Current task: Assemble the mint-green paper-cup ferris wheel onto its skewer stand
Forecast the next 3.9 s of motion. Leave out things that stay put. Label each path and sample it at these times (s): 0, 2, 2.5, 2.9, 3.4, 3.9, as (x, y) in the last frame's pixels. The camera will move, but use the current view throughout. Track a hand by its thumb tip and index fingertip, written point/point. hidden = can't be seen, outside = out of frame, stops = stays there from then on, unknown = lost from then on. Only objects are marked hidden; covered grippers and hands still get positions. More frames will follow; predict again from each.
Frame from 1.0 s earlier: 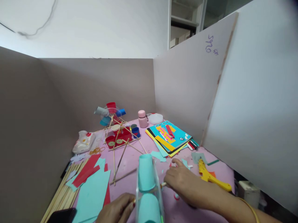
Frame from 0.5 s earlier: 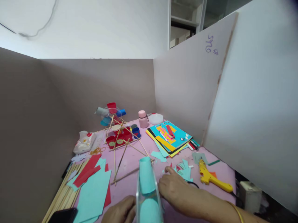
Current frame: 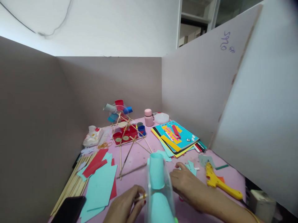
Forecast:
mint-green paper-cup ferris wheel with skewer axle: (159, 192) hidden (150, 192) (156, 189) (162, 186) (165, 184)
right hand: (172, 187)/(172, 193) (170, 171)/(165, 166) (160, 180)/(161, 179) (163, 177)/(162, 183) (173, 178)/(173, 185) (174, 180)/(175, 188)

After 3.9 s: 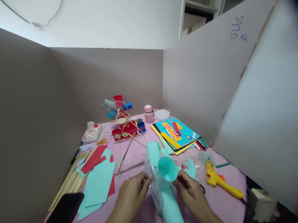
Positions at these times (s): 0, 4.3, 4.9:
left hand: (148, 179)/(150, 185) (142, 188)/(144, 193) (145, 190)/(147, 197)

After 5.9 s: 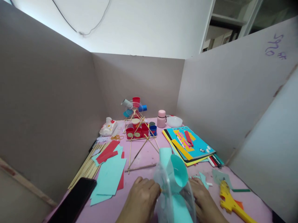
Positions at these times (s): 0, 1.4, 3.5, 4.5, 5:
left hand: (154, 193)/(158, 200) (160, 186)/(156, 192) unknown

